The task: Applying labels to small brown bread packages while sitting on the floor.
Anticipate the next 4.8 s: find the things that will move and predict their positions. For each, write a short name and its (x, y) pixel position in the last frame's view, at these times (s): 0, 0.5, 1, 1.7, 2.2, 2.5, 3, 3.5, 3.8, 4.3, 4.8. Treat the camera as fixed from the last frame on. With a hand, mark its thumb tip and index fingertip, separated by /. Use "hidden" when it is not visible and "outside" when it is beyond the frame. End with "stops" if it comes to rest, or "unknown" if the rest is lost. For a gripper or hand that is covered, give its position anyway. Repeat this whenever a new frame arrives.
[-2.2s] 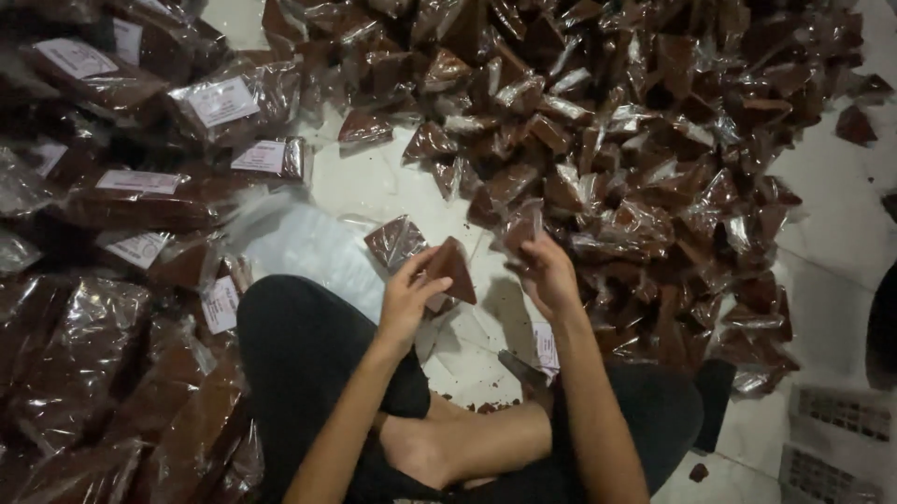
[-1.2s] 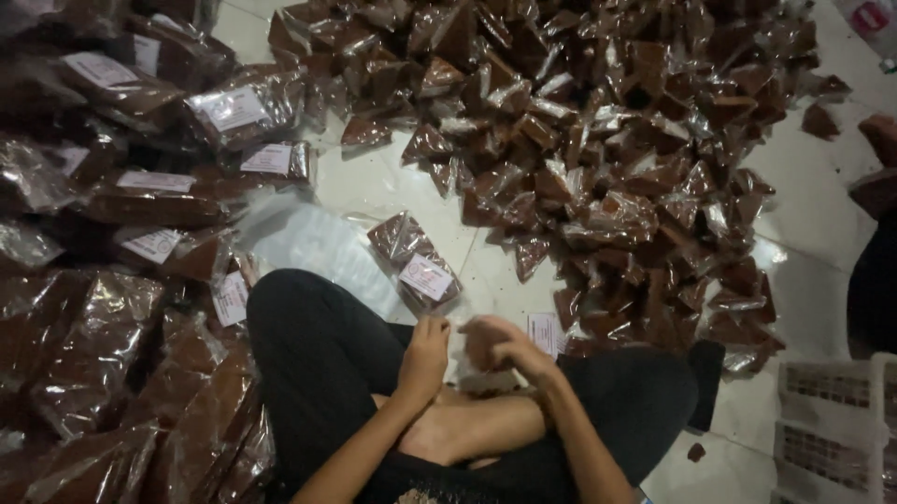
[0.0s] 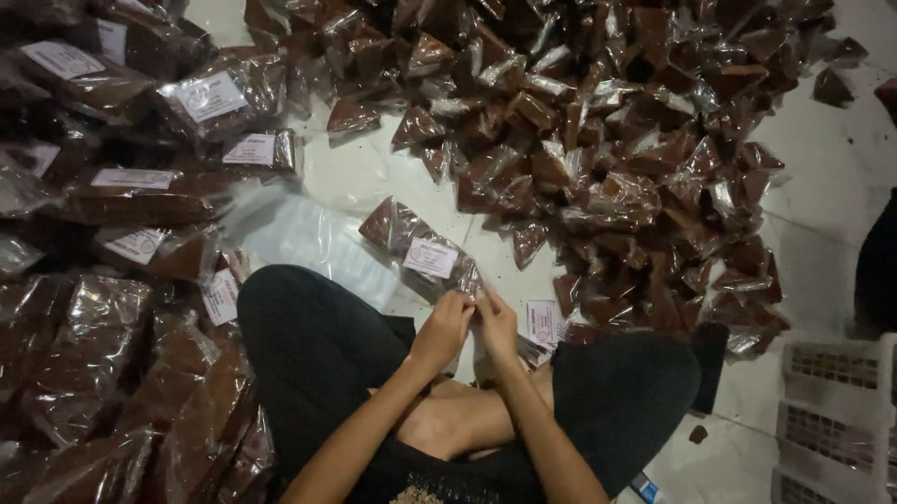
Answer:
labeled clear bag of bread: (423, 255) (425, 260) (465, 296) (516, 342) (493, 358) (488, 366) (507, 357) (506, 343) (488, 349) (502, 333) (401, 395)
metal stapler: (533, 351) hidden hidden hidden hidden hidden hidden (559, 303) (537, 320) (564, 292) hidden
left hand: (474, 309)/(470, 306) (482, 324)/(478, 316) (504, 344)/(522, 271) (511, 338)/(505, 335) (506, 367)/(495, 365) (501, 365)/(477, 338) (507, 368)/(502, 337) (508, 343)/(501, 337) (503, 350)/(501, 342) (487, 349)/(493, 306) (402, 421)/(403, 403)
right hand: (478, 297)/(481, 290) (475, 311)/(471, 301) (501, 327)/(528, 287) (556, 340)/(567, 353) (515, 350)/(527, 343) (507, 375)/(496, 359) (516, 304)/(508, 321) (582, 267)/(560, 269) (519, 310)/(516, 329) (608, 277)/(572, 274) (499, 259)/(497, 233)

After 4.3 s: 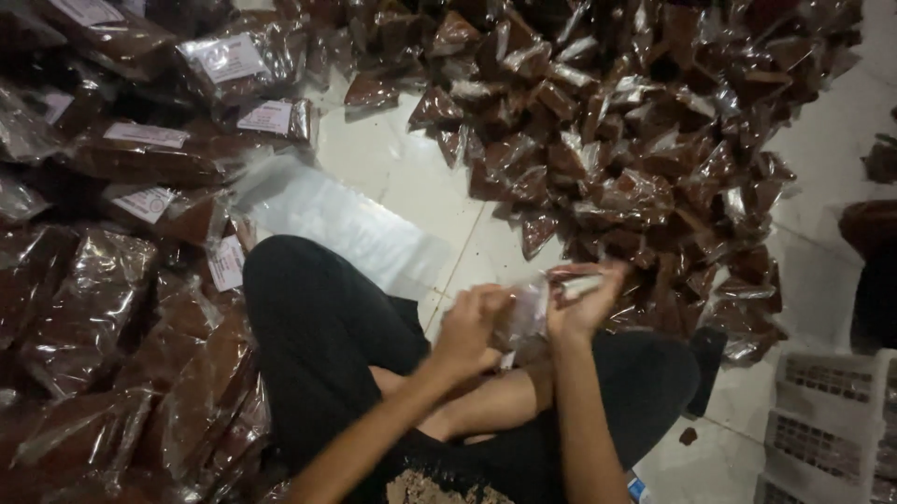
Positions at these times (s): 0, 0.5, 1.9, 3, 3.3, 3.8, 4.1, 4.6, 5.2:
labeled clear bag of bread: (516, 319) (410, 374) hidden hidden hidden hidden hidden hidden hidden
metal stapler: (577, 284) hidden hidden hidden hidden (543, 269) stops
clear plastic bread bag: hidden hidden (347, 228) (361, 224) (371, 222) (384, 242) (391, 240) (399, 249) (405, 241)
wrapped brown bread triangle: hidden hidden (467, 198) (481, 294) (502, 263) (465, 263) (447, 254) (445, 249) (443, 243)
wrapped brown bread triangle: hidden hidden (537, 233) (537, 233) (537, 233) (537, 233) (538, 236) (531, 248) (488, 268)
left hand: (500, 333)/(510, 290) (410, 398)/(411, 382) (460, 295)/(444, 284) (432, 268)/(433, 266) (440, 271)/(437, 267) (457, 290)/(454, 290) (486, 286)/(473, 277) (508, 251)/(513, 237) (478, 288)/(469, 245)
right hand: (623, 272)/(588, 267) (514, 248)/(514, 223) (438, 192)/(472, 190) (476, 301)/(479, 278) (495, 270)/(520, 223) (461, 276)/(469, 267) (510, 247)/(522, 247) (538, 244)/(547, 234) (469, 276)/(492, 256)

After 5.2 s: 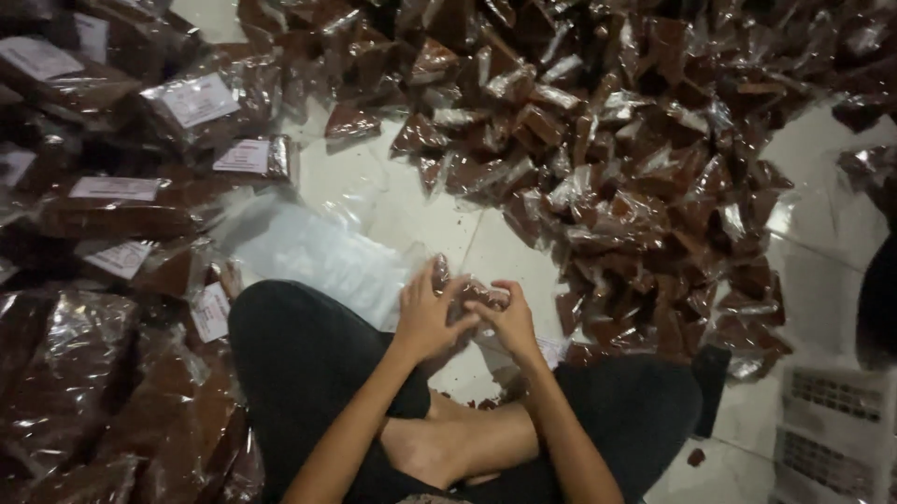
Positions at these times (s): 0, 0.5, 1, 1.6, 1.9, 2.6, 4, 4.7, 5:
clear plastic bread bag: (399, 273) (416, 270) (428, 277) (435, 269) (431, 266) (432, 277) (424, 281) (436, 280) (431, 279)
wrapped brown bread triangle: (486, 297) (458, 293) hidden hidden hidden hidden hidden hidden hidden
wrapped brown bread triangle: hidden hidden (566, 270) (517, 268) (489, 317) (474, 320) hidden hidden hidden
wrapped brown bread triangle: hidden hidden hidden hidden hidden hidden (474, 299) (507, 279) (511, 265)
wrapped brown bread triangle: hidden hidden hidden hidden hidden hidden (542, 297) (556, 314) (553, 310)
left hand: (477, 321)/(466, 275) (447, 299)/(454, 279) (534, 260)/(512, 235) (487, 333)/(491, 287) (437, 327)/(443, 303) (484, 340)/(477, 334) (458, 289)/(454, 289) (481, 305)/(486, 284) (508, 284)/(526, 271)
right hand: (467, 306)/(490, 283) (459, 305)/(457, 287) (574, 267)/(584, 249) (496, 274)/(541, 246) (482, 335)/(476, 309) (470, 313)/(472, 298) (546, 299)/(567, 279) (556, 313)/(576, 305) (551, 311)/(575, 301)

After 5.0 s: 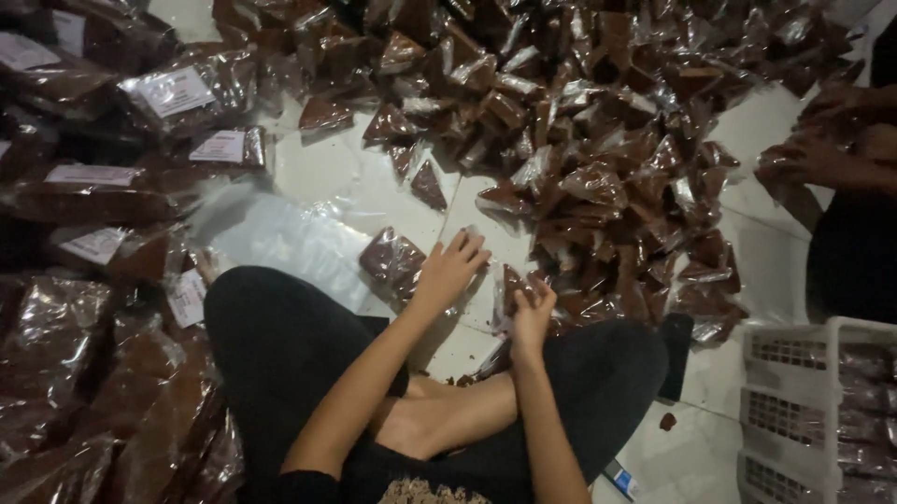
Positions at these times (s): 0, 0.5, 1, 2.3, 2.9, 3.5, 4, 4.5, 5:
clear plastic bread bag: (397, 267) (402, 271) (401, 259) (401, 259) (399, 260) (395, 256) (402, 268) (414, 277) (393, 250)
wrapped brown bread triangle: (472, 248) (474, 249) (473, 282) (462, 292) hidden hidden hidden hidden hidden
wrapped brown bread triangle: (517, 291) (510, 296) (480, 294) (470, 295) hidden hidden hidden hidden hidden
white paper label: (515, 326) (515, 326) (515, 326) (515, 326) (503, 327) (473, 317) (442, 299) (429, 283) (412, 256)
left hand: (472, 267)/(487, 254) (469, 263)/(458, 263) (441, 309)/(434, 262) (451, 321)/(454, 282) (431, 316)/(438, 310) (469, 311)/(463, 308) (452, 323)/(451, 319) (424, 258)/(401, 234) (429, 286)/(414, 237)
right hand: (515, 291)/(538, 281) (525, 283)/(516, 274) (469, 315)/(475, 277) (452, 312)/(461, 276) (506, 329)/(508, 302) (479, 314)/(491, 297) (460, 316)/(459, 306) (444, 297)/(449, 306) (444, 289)/(436, 307)

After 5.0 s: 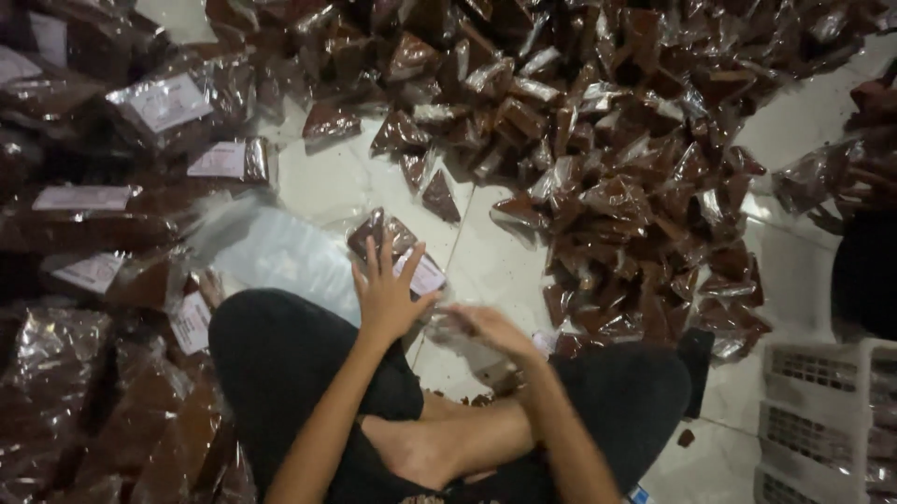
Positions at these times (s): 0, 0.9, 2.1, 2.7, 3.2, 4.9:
clear plastic bread bag: (399, 260) (376, 253) (388, 258) (389, 257) (391, 256) (445, 311)
white paper label: (422, 273) (408, 263) (405, 269) (403, 266) (403, 266) hidden
wrapped brown bread triangle: hidden (527, 260) (489, 292) (458, 335) hidden hidden
left hand: (436, 297)/(421, 246) (425, 274)/(411, 239) (475, 325)/(459, 297) (446, 325)/(440, 320) (458, 325)/(434, 304) (489, 358)/(498, 300)
right hand: (453, 302)/(444, 318) (519, 274)/(528, 253) (481, 284)/(514, 250) (454, 350)/(450, 320) (477, 325)/(494, 291) (523, 317)/(515, 294)

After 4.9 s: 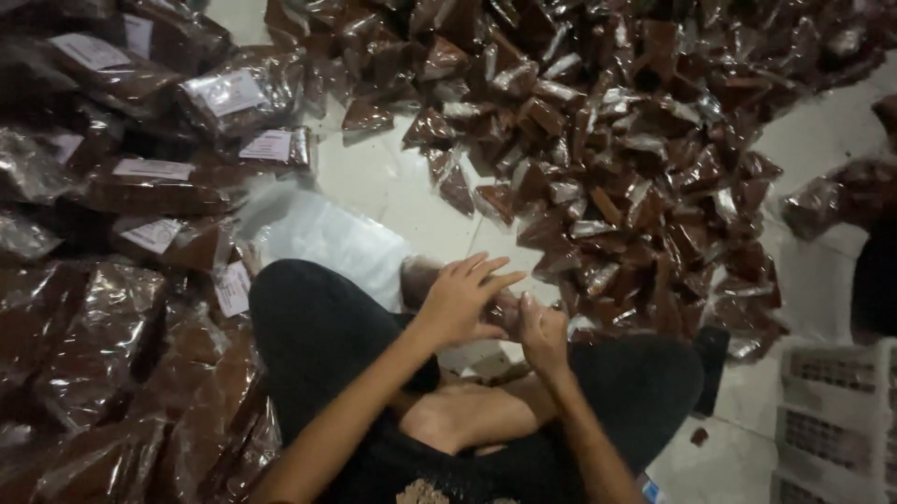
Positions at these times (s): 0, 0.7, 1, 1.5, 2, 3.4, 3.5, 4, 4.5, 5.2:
clear plastic bread bag: (460, 294) (514, 343) (505, 358) (494, 353) (500, 365) (476, 339) (469, 342) outside hidden hidden
wrapped brown bread triangle: hidden hidden hidden hidden hidden hidden hidden hidden (488, 291) (454, 287)
left hand: (499, 341)/(511, 285) (510, 323)/(504, 321) (508, 376)/(516, 327) (499, 364)/(489, 355) (510, 353)/(494, 355) (501, 352)/(504, 328) (510, 377)/(514, 328) outside/(339, 468) (421, 285)/(412, 286) (443, 268)/(420, 274)
right hand: (534, 307)/(528, 285) (565, 333)/(575, 349) (533, 349)/(533, 369) (509, 340)/(521, 333) (499, 365)/(506, 364) (541, 288)/(513, 318) (554, 291)/(531, 315) (482, 340)/(498, 332) (493, 285)/(510, 264) (448, 297)/(462, 274)

